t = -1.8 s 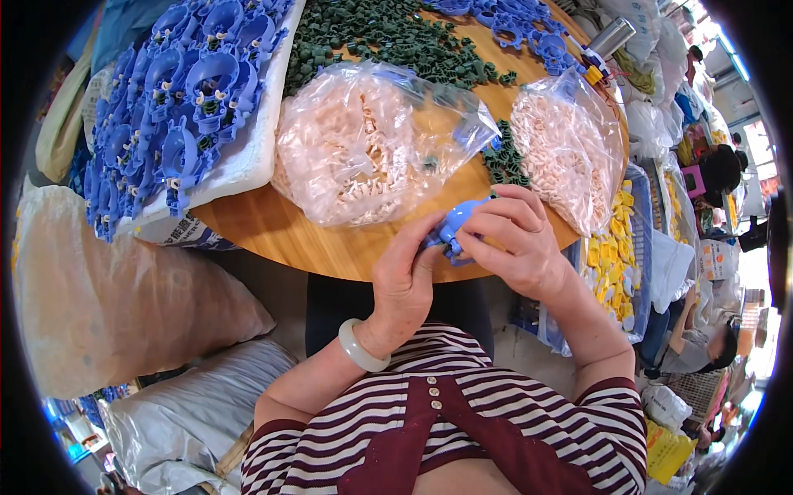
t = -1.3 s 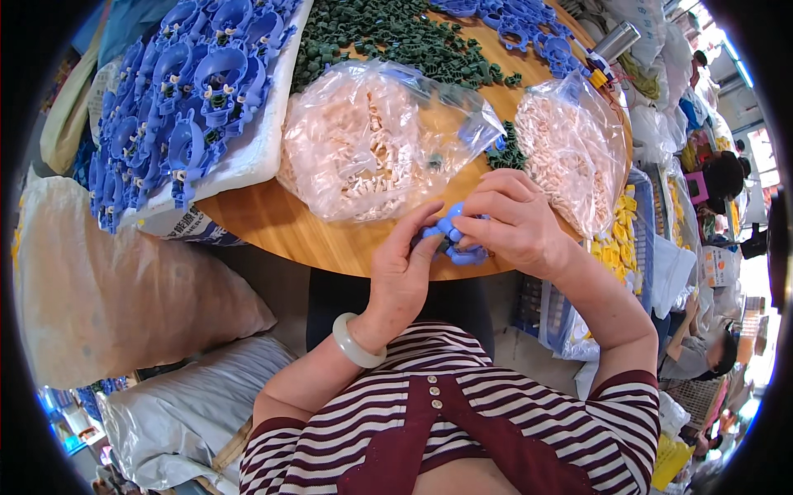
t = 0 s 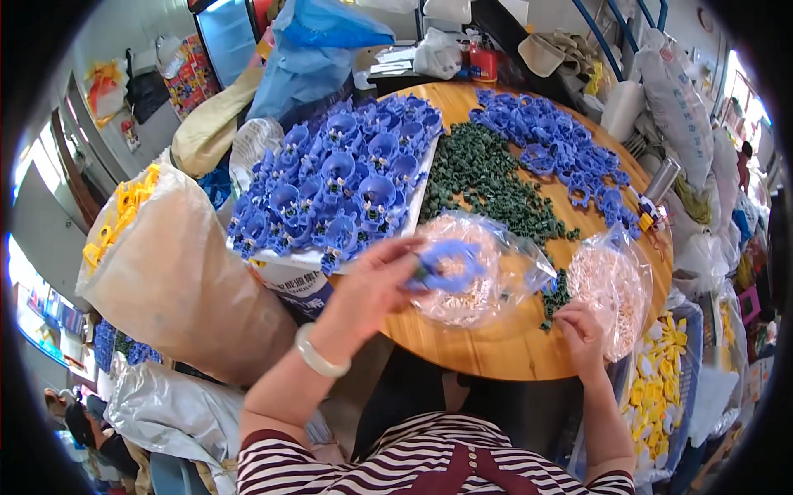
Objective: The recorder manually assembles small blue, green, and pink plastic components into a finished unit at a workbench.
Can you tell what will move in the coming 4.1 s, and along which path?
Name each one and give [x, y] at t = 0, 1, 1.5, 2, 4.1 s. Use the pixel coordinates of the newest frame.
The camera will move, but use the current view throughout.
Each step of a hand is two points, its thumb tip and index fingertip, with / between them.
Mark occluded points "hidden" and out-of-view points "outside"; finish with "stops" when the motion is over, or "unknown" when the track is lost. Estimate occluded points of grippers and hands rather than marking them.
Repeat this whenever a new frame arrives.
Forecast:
blue plastic toy shell with fitted parts: [444, 266] [367, 83] [384, 96] [385, 96] hidden
bunch of small blue plastic parts: hidden [467, 227] [467, 227] [467, 227] [516, 229]
left hand: [412, 257]/[423, 245] [363, 86]/[363, 72] [379, 97]/[382, 86] [379, 98]/[379, 86] [451, 351]/[463, 345]
right hand: [561, 323]/[558, 319] [538, 338]/[539, 333] [541, 330]/[540, 323] [536, 339]/[537, 334] [521, 238]/[520, 228]

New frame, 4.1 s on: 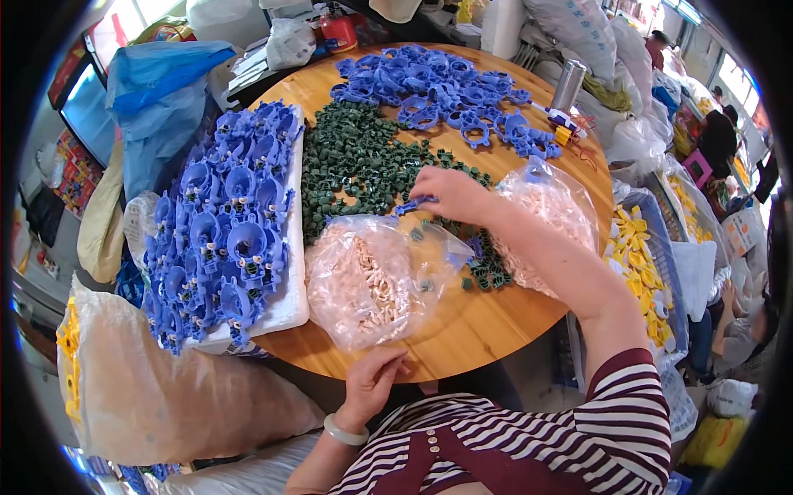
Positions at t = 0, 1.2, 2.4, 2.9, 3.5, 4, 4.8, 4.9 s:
blue ring-shaped toy shell: [476, 131] [479, 143] [431, 357] [426, 351] [437, 349] [440, 351] [445, 353] [446, 354]
bunch of small blue plastic parts: [414, 204] [470, 247] stops
small dark green plastic insert: hidden hidden [468, 291] [472, 315] [445, 364] [445, 362] [451, 365] [451, 365]
left hand: [397, 363]/[406, 353] [395, 356]/[403, 346] [395, 337]/[430, 323] [392, 335]/[422, 321] [407, 341]/[432, 316] [414, 344]/[433, 315] [427, 353]/[435, 314] [427, 354]/[435, 315]
right hand: [424, 211]/[419, 201] [493, 165]/[489, 163] [476, 295]/[474, 289] [481, 325]/[481, 317] [459, 372]/[460, 365] [469, 375]/[456, 368] stops

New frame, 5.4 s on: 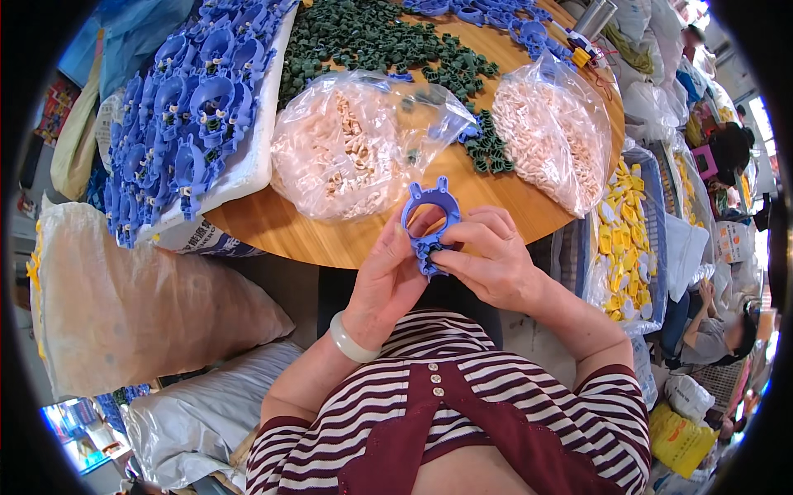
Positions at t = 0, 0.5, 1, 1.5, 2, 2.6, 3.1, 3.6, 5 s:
blue ring-shaped toy shell: [430, 228] [421, 233] [421, 249] [420, 239] [420, 238] [419, 239] [419, 240] [420, 240] [446, 227]
small dark green plastic insert: [434, 252] [426, 259] [420, 275] [420, 264] [423, 268] hidden hidden hidden [445, 255]
small pale pink plastic peg: hidden hidden hidden hidden [413, 257] [410, 255] [414, 263] [416, 266] [434, 246]
left hand: [400, 228]/[422, 193] [392, 223]/[414, 196] [385, 242]/[417, 208] [386, 229]/[418, 201] [385, 231]/[412, 201] [394, 249]/[410, 200] [398, 253]/[412, 202] [403, 256]/[418, 205] [418, 224]/[436, 198]
right hand: [452, 269]/[441, 257] [451, 251]/[441, 235] [359, 167]/[363, 159] [439, 200]/[425, 184] [433, 258]/[424, 251] [425, 262]/[426, 257] [424, 268]/[429, 259] [427, 271]/[428, 261] [564, 168]/[562, 158]

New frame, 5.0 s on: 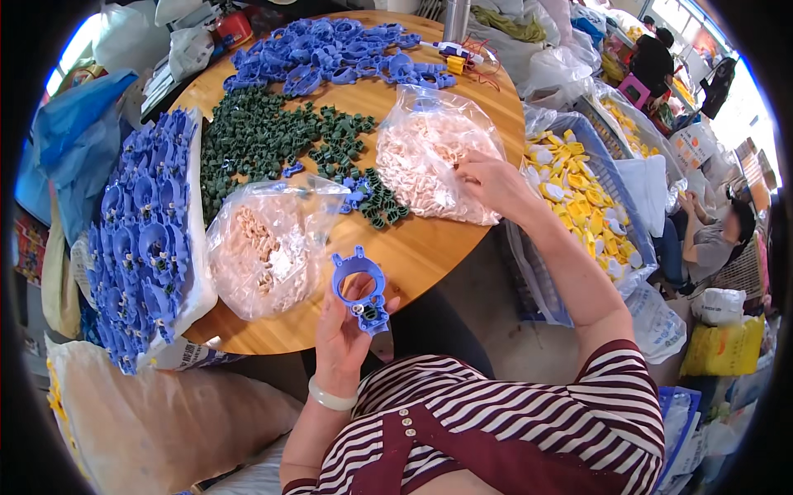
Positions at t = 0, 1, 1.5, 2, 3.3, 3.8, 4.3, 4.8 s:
small pale pink plastic peg: hidden [417, 256] [374, 298] [380, 298] stops
right hand: [465, 184]/[460, 175] [428, 247]/[419, 244] [393, 304]/[383, 303] [390, 304]/[380, 295] stops

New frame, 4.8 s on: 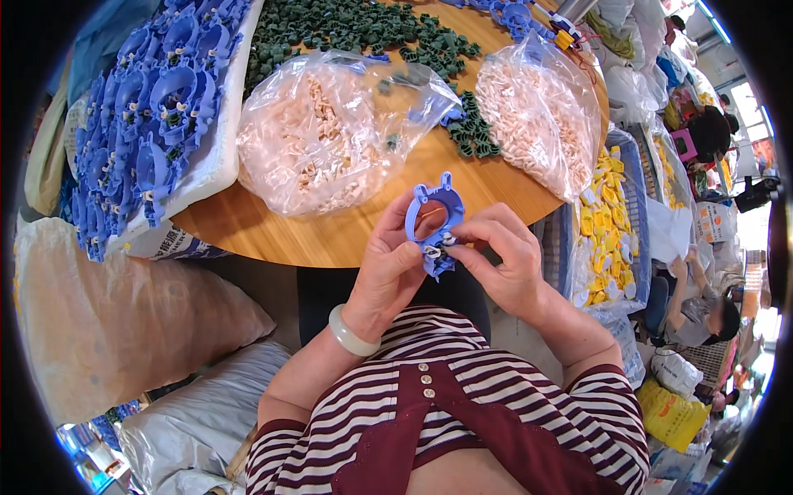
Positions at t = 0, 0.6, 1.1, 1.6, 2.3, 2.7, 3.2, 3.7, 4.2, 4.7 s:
blue ring-shaped toy shell: [435, 224] [435, 224] [435, 226] [432, 224] [434, 226] [447, 243] [462, 230] [450, 216] [450, 210] [432, 204]
small dark green plastic insert: [440, 254] [442, 252] [442, 256] [440, 257] [438, 257] [440, 271] [439, 252] [438, 233] [432, 218] [408, 215]
small pale pink plastic peg: [449, 239] [455, 238] hidden hidden hidden [458, 264] hidden hidden hidden hidden
left hand: [420, 246]/[420, 185] [420, 246]/[419, 185] [419, 248]/[422, 185] [420, 242]/[421, 185] [413, 234]/[423, 186] [412, 221]/[453, 207] [450, 306]/[480, 281] [428, 239]/[438, 212] [417, 209]/[424, 185] [397, 208]/[398, 183]
right hand: [457, 247]/[457, 231] [464, 246]/[461, 235] [461, 253]/[456, 244] [455, 246]/[447, 236] [454, 246]/[452, 238] [454, 207]/[450, 189] [472, 209]/[469, 205] [481, 201]/[481, 224] [475, 204]/[491, 196] [477, 190]/[481, 186]

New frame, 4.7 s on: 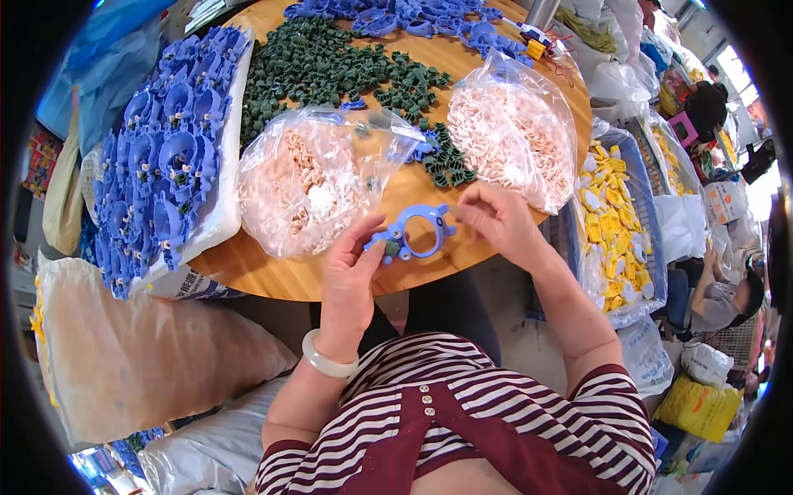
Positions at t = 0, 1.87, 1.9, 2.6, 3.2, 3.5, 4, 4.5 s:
blue ring-shaped toy shell: [414, 235] [423, 244] [423, 244] [427, 246] [427, 250] [425, 255] [426, 259] [414, 246]
small dark green plastic insert: [393, 247] [407, 261] [408, 261] [414, 266] [417, 271] [419, 270] [418, 275] [393, 262]
small blue plastic limb piece: hidden [435, 260] [435, 260] [435, 260] [432, 265] [439, 258] [441, 261] [406, 265]
left hand: [381, 243]/[382, 219] [399, 261]/[396, 234] [400, 262]/[396, 234] [405, 268]/[402, 240] [404, 275]/[405, 250] [405, 272]/[405, 245] [402, 274]/[407, 246] [386, 260]/[383, 231]
right hand: [457, 217]/[461, 212] [450, 264]/[448, 248] [450, 264]/[447, 248] [448, 267]/[443, 252] [446, 270]/[441, 258] [436, 269]/[434, 234] [433, 277]/[429, 238] [426, 214]/[420, 191]

